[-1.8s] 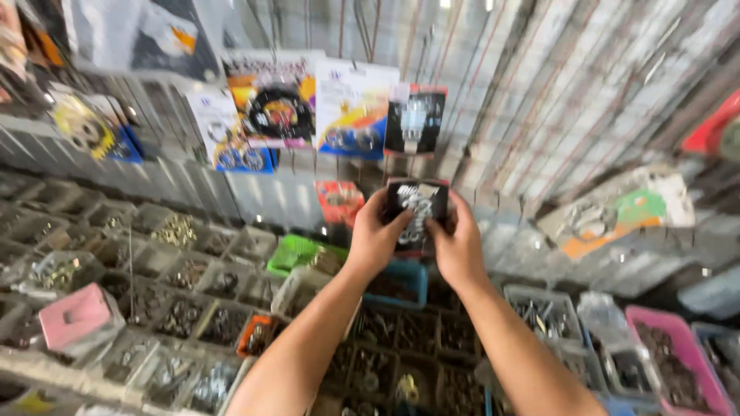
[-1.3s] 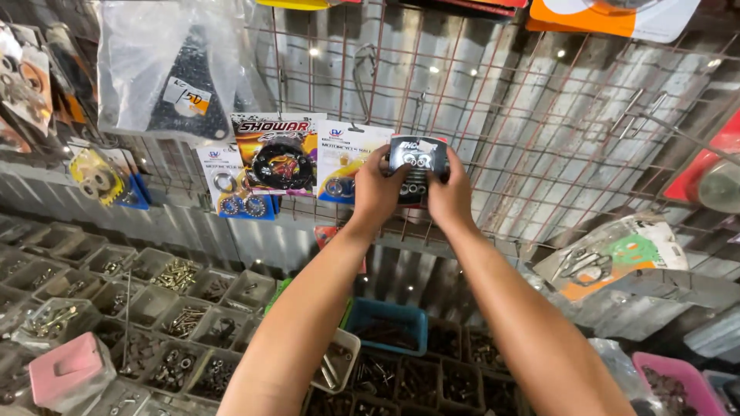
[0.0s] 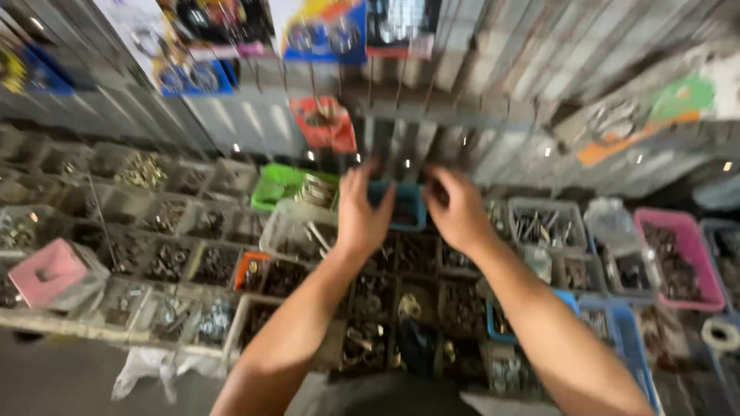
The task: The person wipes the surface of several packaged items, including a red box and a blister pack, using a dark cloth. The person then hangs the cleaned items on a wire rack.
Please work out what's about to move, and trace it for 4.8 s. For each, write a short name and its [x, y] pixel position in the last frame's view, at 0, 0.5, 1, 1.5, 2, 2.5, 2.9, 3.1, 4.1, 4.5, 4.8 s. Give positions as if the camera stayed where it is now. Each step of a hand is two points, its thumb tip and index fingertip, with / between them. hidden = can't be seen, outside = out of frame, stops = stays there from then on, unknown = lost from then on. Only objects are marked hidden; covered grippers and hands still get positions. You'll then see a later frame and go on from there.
white and blue ball race blister pack: [323, 23] [323, 23] [323, 23] [323, 23] [323, 23] outside outside [303, 2] outside [329, 73] [380, 252]
left hand: [395, 186]/[379, 165] [416, 329]/[413, 314] [414, 331]/[419, 315] [362, 240]/[360, 223] [254, 89]/[243, 66] [251, 3]/[235, 5] [256, 14]/[245, 10] [245, 15]/[239, 13] outside [259, 69]/[228, 22] [344, 251]/[347, 249]
right hand: [421, 192]/[424, 171] [422, 341]/[421, 328] [417, 342]/[420, 325] [386, 259]/[384, 243] [263, 121]/[268, 87] [302, 60]/[315, 71] [306, 62]/[338, 51] [310, 68]/[321, 59] outside [321, 68]/[339, 60] [399, 260]/[400, 248]

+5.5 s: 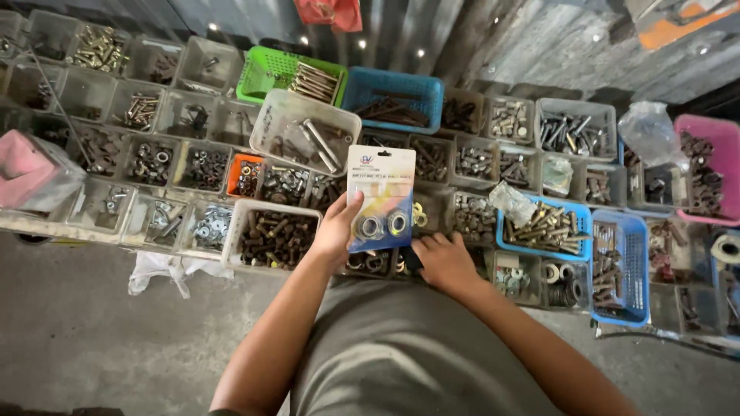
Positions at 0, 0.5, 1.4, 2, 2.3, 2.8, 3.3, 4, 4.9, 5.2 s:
white and blue ball race blister pack: [380, 198] [397, 179] [415, 206] [434, 219] [421, 211] [425, 211] [422, 205] [414, 187] [407, 171] [410, 178]
dark blue cloth: [414, 261] [431, 169] [402, 155] [511, 95] [420, 157] [435, 179] [443, 183] [425, 207] [394, 205] [409, 220]
left hand: [360, 193]/[364, 189] [371, 173]/[378, 163] [396, 204]/[414, 185] [399, 210]/[413, 195] [389, 197]/[401, 186] [390, 198]/[406, 187] [390, 193]/[401, 181] [376, 181]/[388, 168] [353, 184]/[371, 164] [359, 180]/[376, 166]
right hand: [423, 270]/[417, 246] [428, 192]/[425, 154] [407, 174]/[412, 132] [519, 98]/[519, 88] [413, 198]/[410, 173] [427, 199]/[432, 180] [444, 197]/[430, 183] [428, 234]/[413, 217] [396, 236]/[369, 224] [403, 248]/[385, 233]

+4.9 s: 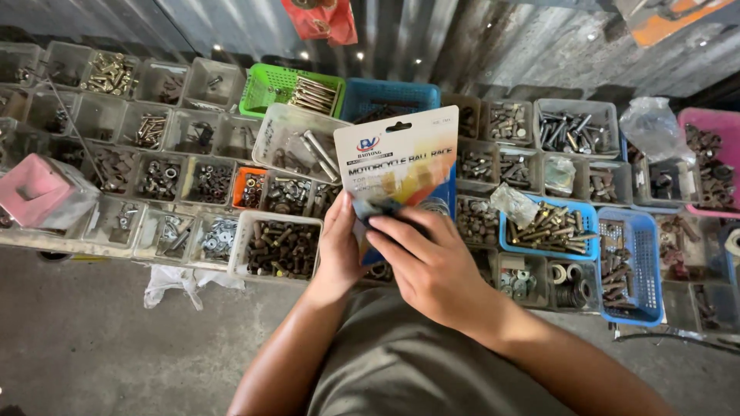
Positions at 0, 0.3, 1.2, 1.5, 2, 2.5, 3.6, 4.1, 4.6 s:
white and blue ball race blister pack: [399, 180] [402, 187] [375, 195] [354, 196] [312, 171] [336, 153] [364, 204] [370, 185] [379, 172]
dark blue cloth: [382, 213] [399, 227] [409, 200] [367, 209] [336, 189] [339, 168] [374, 242] [384, 249] [412, 268]
left hand: [347, 196]/[364, 176] [353, 192]/[368, 177] [329, 196]/[354, 190] [311, 197]/[334, 194] [266, 172]/[307, 167] [297, 148]/[316, 148] [342, 207]/[359, 200] [350, 215]/[374, 197] [351, 197]/[377, 182]
right hand: [388, 243]/[361, 233] [396, 255]/[378, 241] [414, 226]/[405, 199] [374, 231]/[364, 210] [349, 202]/[338, 190] [344, 179]/[334, 172] [379, 264]/[363, 244] [384, 272]/[374, 242] [401, 260]/[396, 238]

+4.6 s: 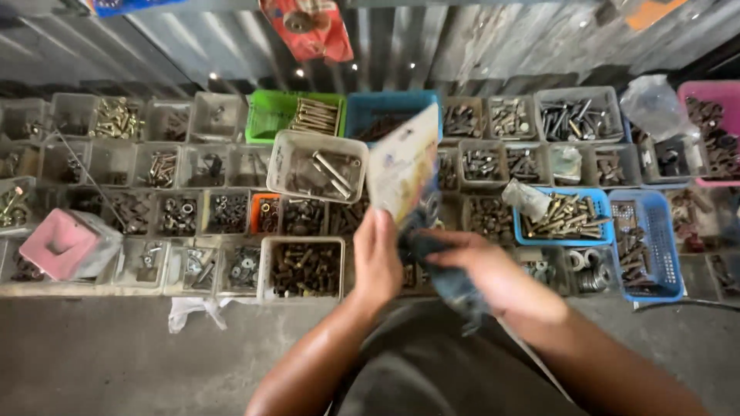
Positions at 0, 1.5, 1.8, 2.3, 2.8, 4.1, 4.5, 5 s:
white and blue ball race blister pack: [407, 183] [387, 186] [384, 180] [398, 181] [380, 180] [389, 164] [395, 179] [410, 169]
dark blue cloth: [445, 272] [497, 213] [425, 219] [439, 225] [430, 206] [369, 229] [415, 194] [424, 208]
left hand: [383, 210]/[406, 193] [338, 191]/[363, 183] [339, 193]/[369, 183] [368, 222]/[396, 209] [349, 199]/[381, 195] [330, 182]/[366, 164] [383, 199]/[371, 165] [408, 251]/[393, 171]
right hand: [434, 265]/[425, 244] [492, 197]/[518, 165] [419, 250]/[422, 209] [432, 230]/[425, 201] [436, 229]/[419, 200] [392, 235]/[369, 213] [438, 191]/[413, 174] [403, 234]/[425, 187]

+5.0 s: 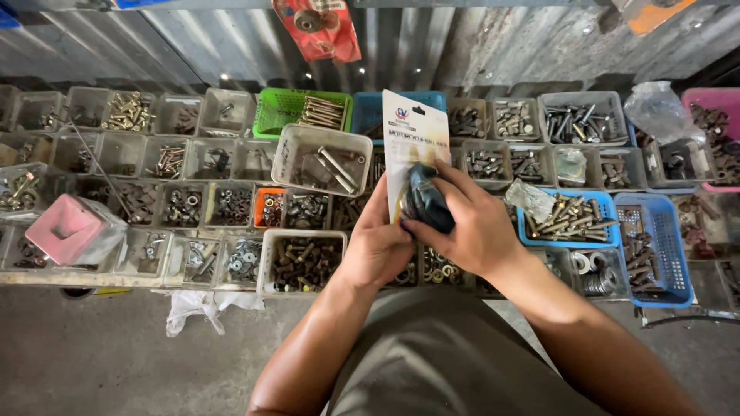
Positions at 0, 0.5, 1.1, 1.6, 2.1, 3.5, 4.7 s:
white and blue ball race blister pack: [415, 159] [416, 158] [403, 160] [428, 154] [412, 181] [423, 203] [412, 197]
dark blue cloth: [428, 199] [427, 201] [414, 199] [501, 131] [506, 144] [389, 178] [420, 217]
left hand: [411, 241]/[398, 162] [411, 247]/[401, 162] [351, 187]/[389, 151] [409, 192]/[340, 157] [328, 183]/[377, 169] [356, 132]/[416, 157] [344, 142]/[391, 158]
right hand: [406, 225]/[429, 179] [412, 221]/[427, 182] [392, 239]/[411, 171] [475, 161]/[491, 142] [500, 153]/[495, 141] [392, 197]/[383, 176] [428, 238]/[422, 229]

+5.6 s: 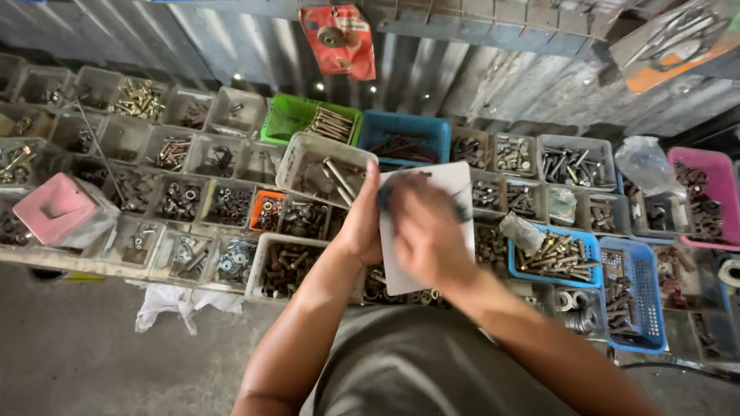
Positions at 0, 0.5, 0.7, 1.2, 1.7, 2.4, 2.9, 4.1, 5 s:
white and blue ball race blister pack: [425, 226] [423, 235] [424, 234] [414, 224] [409, 244] [414, 216] [430, 240] [418, 256] [417, 235]
dark blue cloth: [393, 194] [437, 177] [403, 206] [391, 223] [425, 190] [391, 235] [423, 232] [423, 207] [428, 192]
left hand: [369, 150]/[424, 179] [388, 170]/[426, 195] [376, 171]/[419, 191] [365, 168]/[399, 187] [391, 182]/[403, 209] [355, 162]/[395, 187] [383, 176]/[424, 207] [382, 200]/[418, 214] [400, 187]/[410, 209]
right hand: [396, 221]/[385, 202] [430, 202]/[432, 173] [397, 234]/[391, 205] [387, 250]/[383, 222] [418, 211]/[426, 184] [379, 247]/[384, 237] [415, 247]/[417, 227] [424, 216]/[430, 191] [426, 206]/[432, 180]

